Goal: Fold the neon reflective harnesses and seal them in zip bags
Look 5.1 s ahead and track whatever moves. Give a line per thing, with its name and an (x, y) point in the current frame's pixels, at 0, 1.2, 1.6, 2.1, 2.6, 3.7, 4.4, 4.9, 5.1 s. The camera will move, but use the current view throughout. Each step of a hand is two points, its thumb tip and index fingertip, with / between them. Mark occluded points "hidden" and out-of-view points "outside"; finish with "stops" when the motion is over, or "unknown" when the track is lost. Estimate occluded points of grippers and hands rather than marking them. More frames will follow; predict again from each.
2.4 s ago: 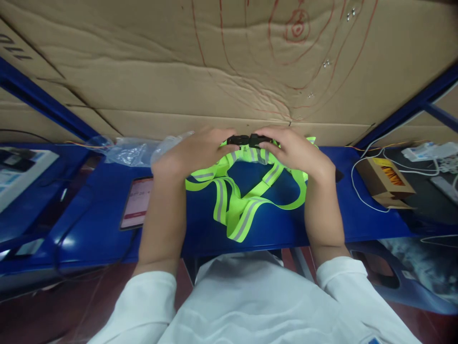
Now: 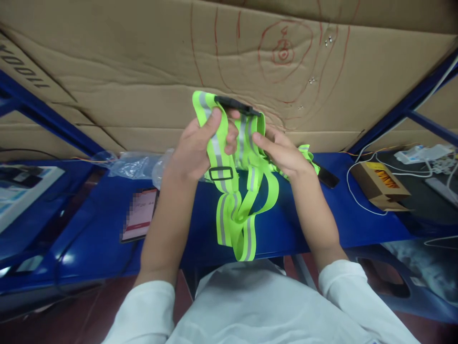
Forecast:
neon reflective harness with black buckle: (238, 172) (242, 173) (240, 174) (244, 175) (245, 173) (255, 173) (250, 170) (248, 160) (252, 155)
left hand: (221, 102)/(236, 115) (242, 114)/(255, 129) (234, 114)/(250, 131) (239, 120)/(255, 145) (234, 116)/(253, 138) (274, 156)/(273, 139) (235, 109)/(252, 122) (256, 151)/(257, 141) (259, 147)/(263, 144)
right hand: (251, 130)/(237, 120) (254, 125)/(248, 138) (242, 140)/(248, 136) (247, 129)/(249, 124) (253, 148)/(247, 126) (265, 144)/(268, 123) (259, 141)/(244, 128) (253, 138)/(255, 122) (257, 128)/(261, 108)

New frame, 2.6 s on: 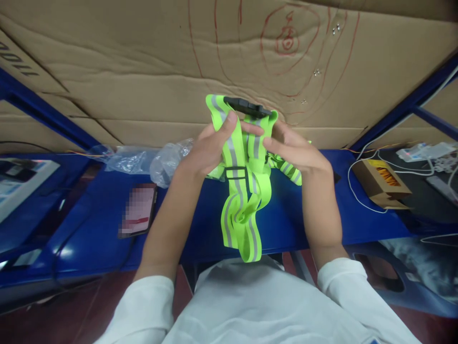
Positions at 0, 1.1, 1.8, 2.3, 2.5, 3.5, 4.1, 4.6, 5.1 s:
neon reflective harness with black buckle: (245, 170) (256, 169) (250, 167) (249, 156) (252, 151) (250, 155) (257, 131) (254, 154) (251, 147)
left hand: (235, 109)/(253, 133) (275, 152)/(274, 135) (236, 101)/(254, 116) (256, 146)/(258, 137) (260, 143)/(264, 139) (247, 151)/(248, 118) (265, 153)/(264, 127) (226, 96)/(245, 109) (251, 150)/(237, 106)
right hand: (253, 143)/(247, 120) (267, 139)/(270, 118) (260, 136)/(244, 122) (254, 133)/(256, 117) (259, 122)/(263, 101) (251, 147)/(258, 129) (273, 120)/(274, 105) (252, 134)/(251, 123) (250, 146)/(255, 127)

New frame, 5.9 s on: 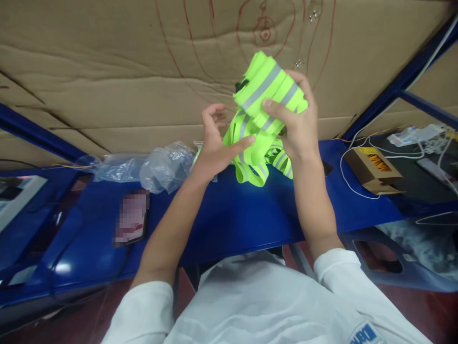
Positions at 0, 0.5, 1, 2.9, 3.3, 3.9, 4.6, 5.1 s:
neon reflective harness with black buckle: (266, 103) (308, 84) (321, 76) (255, 118) (259, 104) (245, 143) (243, 124) (231, 113)
left hand: (253, 139)/(228, 106) (240, 138)/(241, 130) (231, 137)/(235, 114) (244, 151)/(245, 110) (258, 158)/(260, 142) (229, 109)/(257, 122) (244, 149)/(249, 131) (201, 100)/(228, 99)
right hand: (263, 102)/(279, 79) (317, 75)/(335, 61) (335, 69)/(347, 43) (248, 125)/(263, 90) unknown

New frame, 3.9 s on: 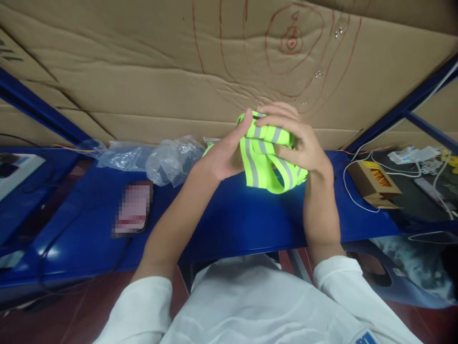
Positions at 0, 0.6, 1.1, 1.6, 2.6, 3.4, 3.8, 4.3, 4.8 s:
neon reflective harness with black buckle: (266, 145) (265, 127) (257, 115) (255, 119) (261, 131) (303, 117) (277, 124) (261, 147) (253, 152)
clear plastic zip bag: (184, 157) (184, 157) (184, 157) (184, 157) (184, 157) (184, 157) (212, 150) (222, 173) (222, 173)
left hand: (258, 111)/(280, 126) (263, 151)/(269, 134) (233, 99)/(258, 101) (258, 135)/(259, 121) (268, 151)/(266, 106) (205, 137)/(199, 124) (225, 133)/(226, 131) (238, 171)/(233, 135) (237, 164)/(236, 138)
right hand: (264, 147)/(252, 133) (266, 149)/(265, 117) (263, 139)/(255, 111) (286, 119)/(273, 92) (253, 148)/(248, 116) (293, 114)/(302, 95) (271, 114)/(276, 108) (253, 142)/(257, 136) (243, 152)/(242, 144)

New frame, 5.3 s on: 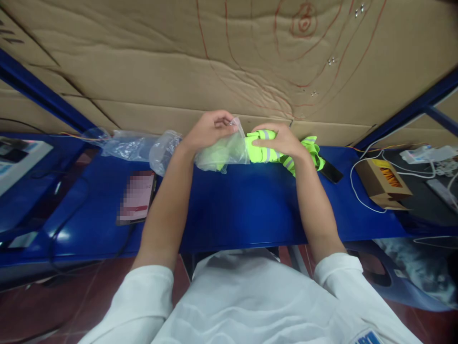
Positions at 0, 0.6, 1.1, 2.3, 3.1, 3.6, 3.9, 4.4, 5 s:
neon reflective harness with black buckle: (262, 146) (275, 142) (276, 144) (267, 142) (272, 147) (269, 136) (268, 145) (267, 160) (268, 126)
clear plastic zip bag: (222, 148) (231, 152) (237, 156) (235, 164) (236, 166) (228, 156) (231, 165) (238, 174) (240, 138)
left hand: (242, 129)/(236, 128) (250, 126)/(251, 128) (256, 129)/(257, 131) unknown
right hand: (251, 144)/(251, 135) (264, 141)/(263, 130) (266, 142)/(267, 131) (265, 112)/(271, 126) (269, 124)/(274, 129) (278, 101)/(274, 115) (282, 111)/(273, 119) unknown

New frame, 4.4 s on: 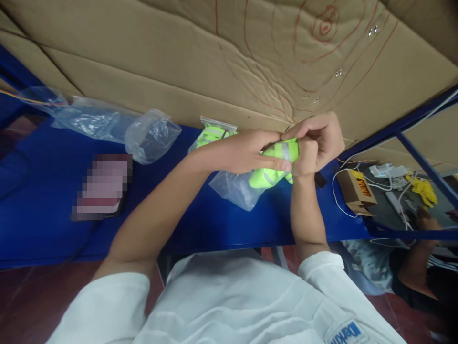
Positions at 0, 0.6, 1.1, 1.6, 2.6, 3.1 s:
neon reflective harness with black buckle: (276, 161) (276, 125) (255, 128) (251, 133) (261, 144) (228, 164)
clear plastic zip bag: (252, 174) (254, 137) (246, 135) (244, 137) (262, 140) (230, 158)
left hand: (290, 169)/(279, 161) (274, 135)/(290, 114) (264, 151)/(256, 94) (257, 149)/(256, 106) unknown

